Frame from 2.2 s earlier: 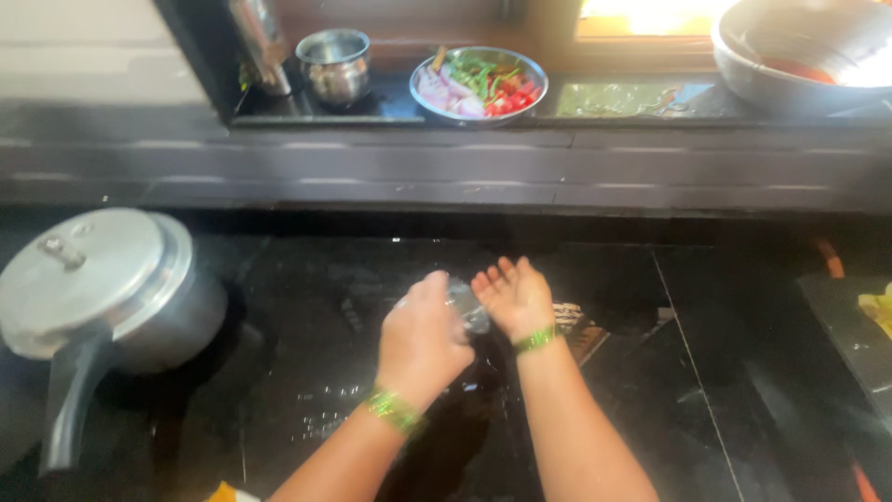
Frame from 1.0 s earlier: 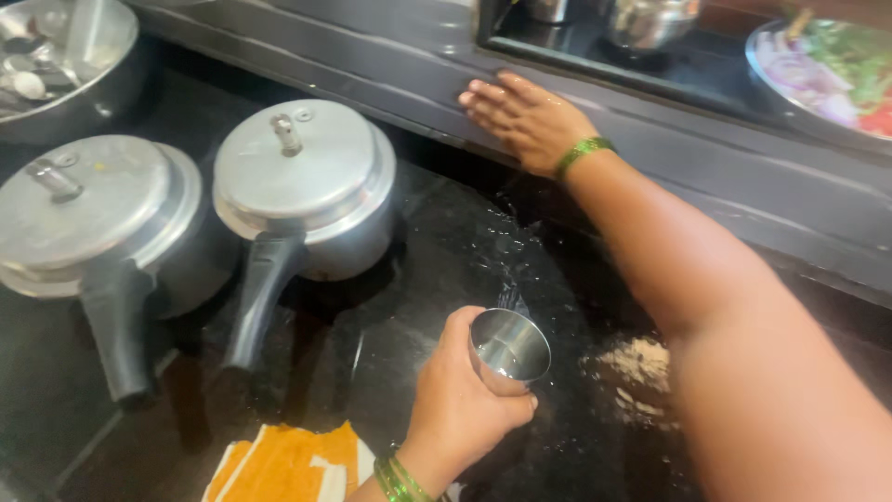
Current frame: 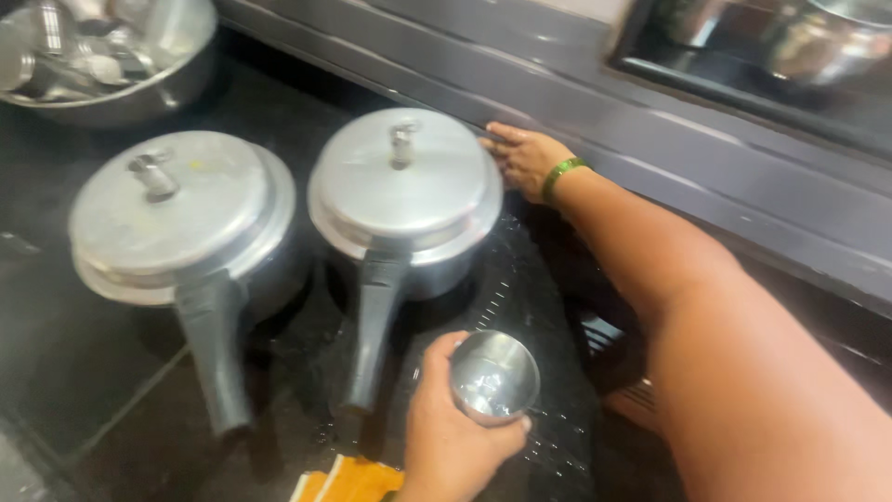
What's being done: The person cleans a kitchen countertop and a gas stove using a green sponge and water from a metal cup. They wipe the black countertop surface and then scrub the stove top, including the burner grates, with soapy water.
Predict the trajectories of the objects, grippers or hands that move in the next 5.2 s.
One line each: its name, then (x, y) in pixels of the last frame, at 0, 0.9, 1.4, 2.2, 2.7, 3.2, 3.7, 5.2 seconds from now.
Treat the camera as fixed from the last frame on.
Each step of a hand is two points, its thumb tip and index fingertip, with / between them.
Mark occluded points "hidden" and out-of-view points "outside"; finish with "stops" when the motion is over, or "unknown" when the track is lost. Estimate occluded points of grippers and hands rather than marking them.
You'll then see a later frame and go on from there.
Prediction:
short steel cup: (492, 376) (561, 392) (500, 436) (430, 401) (399, 395) (397, 406) (476, 388) (454, 417)
smaller pressure cooker with black handle: (406, 195) (406, 195) (406, 195) (413, 179) (389, 160) (390, 169) stops
left hand: (525, 419)/(466, 329) (590, 454)/(543, 352) (534, 446)/(545, 390) (448, 447)/(410, 363) (421, 444)/(384, 358) (420, 459)/(378, 363) (499, 408)/(507, 359) (490, 469)/(439, 372)
right hand: (521, 195)/(501, 176) outside (547, 355)/(533, 350) (406, 285)/(490, 210) (363, 260)/(465, 208) (512, 267)/(578, 244) (639, 370)/(639, 358) (766, 309)/(839, 311)

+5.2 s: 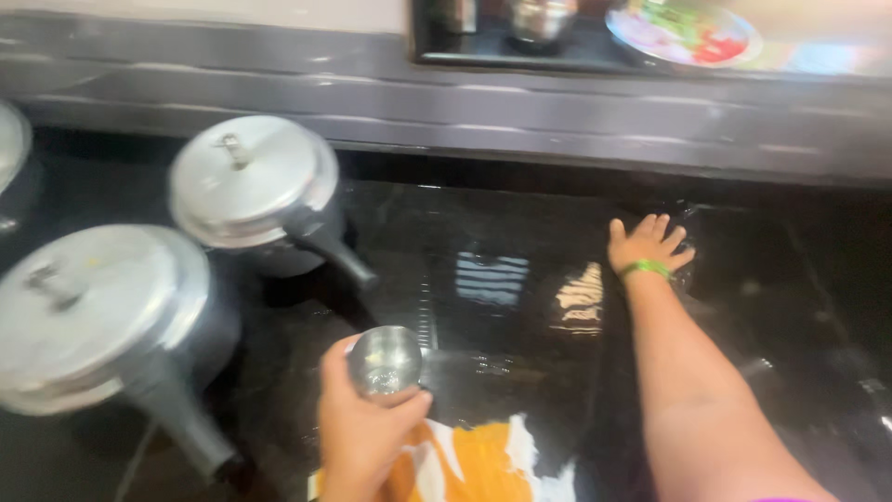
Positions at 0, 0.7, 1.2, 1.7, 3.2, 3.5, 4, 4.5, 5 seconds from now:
short steel cup: (386, 364) (511, 332) (529, 331) (537, 336) (340, 481) outside outside (452, 467) (496, 484)
left hand: (422, 388)/(366, 338) (549, 365)/(494, 309) (563, 355)/(529, 315) (568, 360)/(533, 314) outside/(323, 446) outside/(269, 487) outside/(325, 464) outside/(439, 424) outside/(483, 439)
right hand: (595, 217)/(640, 201) (685, 230)/(727, 230) (796, 228)/(860, 240) (845, 242)/outside (748, 360)/(795, 350) (272, 410)/(285, 361) (665, 292)/(704, 294) (510, 432)/(527, 387) outside/(861, 495)

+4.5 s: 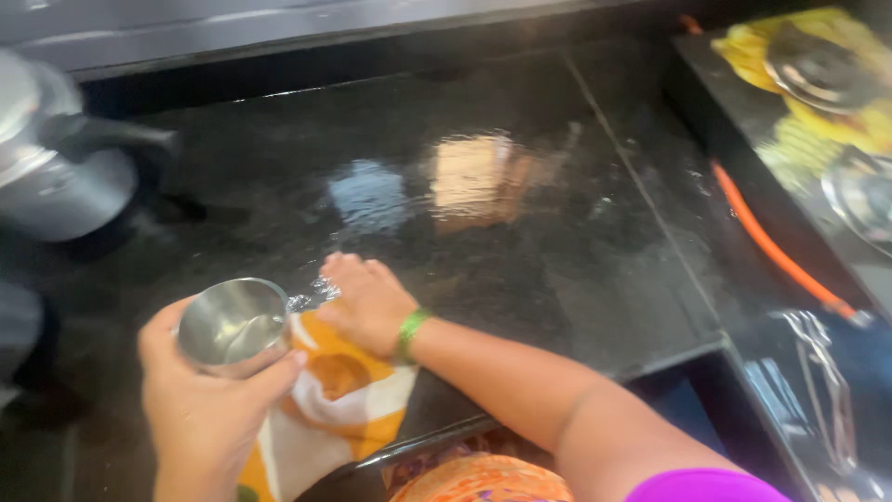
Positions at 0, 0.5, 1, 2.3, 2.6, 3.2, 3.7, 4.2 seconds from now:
short steel cup: (234, 328) (291, 329) (348, 298) (419, 209) (482, 213) (519, 256) (563, 242) (673, 185)
metal wire tongs: (825, 383) (825, 383) (825, 383) (825, 383) (825, 383) (825, 383) (831, 428) outside
left hand: (298, 348)/(211, 298) (345, 362)/(260, 294) (395, 340)/(312, 261) (447, 241)/(387, 195) (495, 250)/(447, 193) (535, 284)/(493, 210) (565, 271)/(529, 211) (668, 215)/(622, 155)
right hand: (337, 297)/(344, 255) (562, 255)/(596, 230) (563, 317)/(581, 267) (554, 109)/(599, 94) (617, 170)/(669, 157) (555, 324)/(570, 292) (739, 364)/(781, 332) outside

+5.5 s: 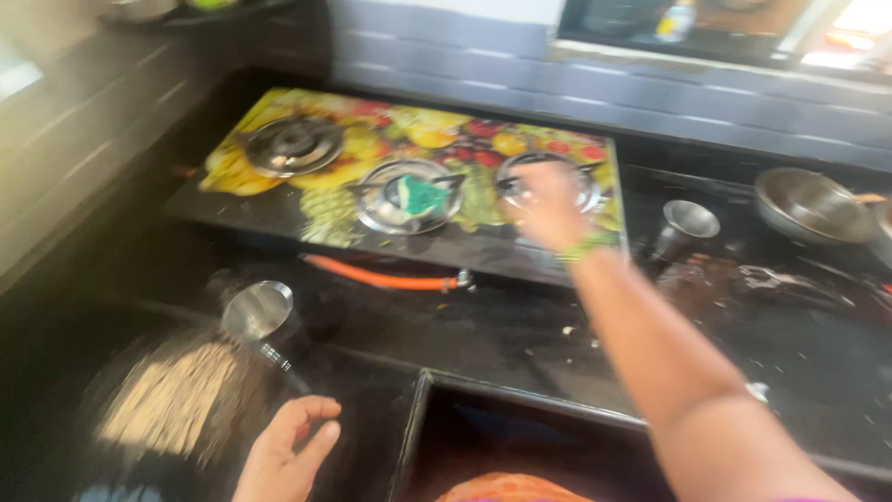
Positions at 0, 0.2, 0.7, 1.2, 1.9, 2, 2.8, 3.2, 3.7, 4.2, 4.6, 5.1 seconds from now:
green sponge with grey back: (421, 195) (383, 186) (532, 189) (868, 330) outside outside outside (885, 294) outside (886, 291) outside (858, 252)
wide-rimmed metal pot with residue: hidden outside outside outside (882, 301) (859, 296) (834, 288) stops
left hand: (332, 435)/(332, 415) (363, 383)/(361, 365) (443, 353)/(441, 343) (797, 319)/(784, 314) (836, 294)/(817, 298) (813, 291)/(792, 296) (784, 291)/(752, 293) (727, 287)/(707, 286) (699, 290)/(684, 290) (678, 287)/(665, 286) (682, 284)/(667, 283) (552, 257)/(544, 257)
right hand: (521, 213)/(525, 184) (378, 234)/(374, 196) (555, 186)/(557, 169) outside/(883, 318) outside outside outside (886, 302)/outside (881, 306)/(883, 296) (891, 309)/outside outside (854, 272)/(863, 257)

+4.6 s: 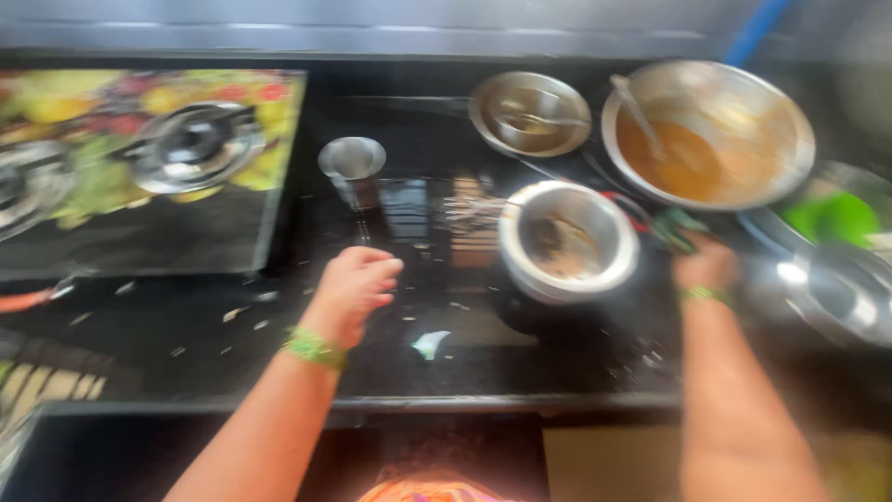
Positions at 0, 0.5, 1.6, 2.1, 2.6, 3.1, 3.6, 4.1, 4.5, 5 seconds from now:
green sponge with grey back: (676, 230) (555, 203) (120, 237) stops
black burner grate: (17, 184) (17, 184) outside outside (434, 98) (355, 132) stops
black burner grate: (195, 142) (195, 142) (195, 142) (195, 142) (195, 142) (195, 142) (255, 84) (416, 114) hidden hidden
left hand: (396, 263)/(393, 261) (204, 270)/(202, 269) outside outside outside outside outside outside outside outside
right hand: (683, 245)/(686, 229) (540, 230)/(546, 213) (47, 219)/(54, 201) (16, 124)/(12, 125) (459, 104)/(478, 112) (242, 127)/(261, 126) (312, 101)/(317, 104) (415, 98)/(437, 95) outside outside

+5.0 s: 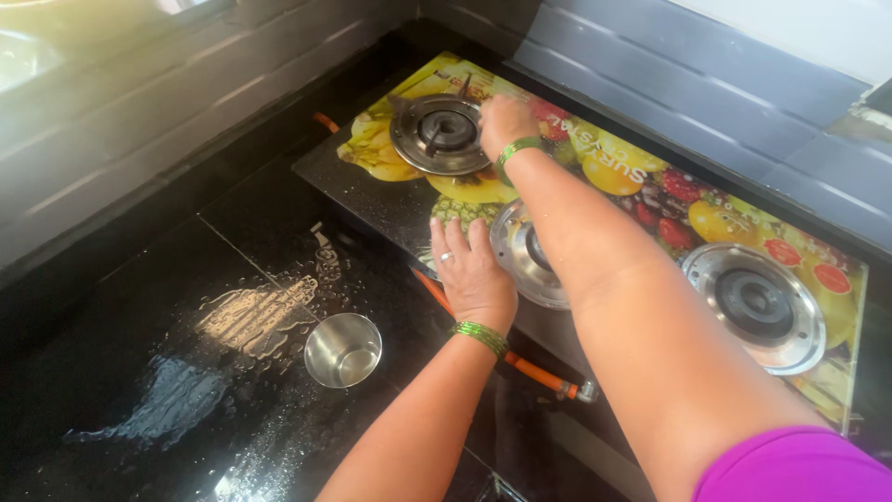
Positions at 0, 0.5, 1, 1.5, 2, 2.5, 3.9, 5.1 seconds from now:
green sponge with grey back: (635, 343) (635, 343) (635, 343) (710, 261) (691, 253) (690, 252) (745, 242) (721, 298)
black burner grate: (445, 131) (837, 208) outside stops
left hand: (484, 254)/(477, 221) (475, 254)/(470, 222) (478, 257)/(469, 223) (480, 257)/(473, 221) (492, 251)/(489, 216) (522, 238)/(485, 206) (540, 247)/(494, 206) (538, 245)/(492, 207)
right hand: (487, 120)/(486, 122) (890, 216)/outside (833, 374)/(819, 358) (684, 291)/(701, 263) (627, 285)/(694, 251) (624, 285)/(694, 247) (641, 255)/(691, 282) (658, 355)/(719, 312)

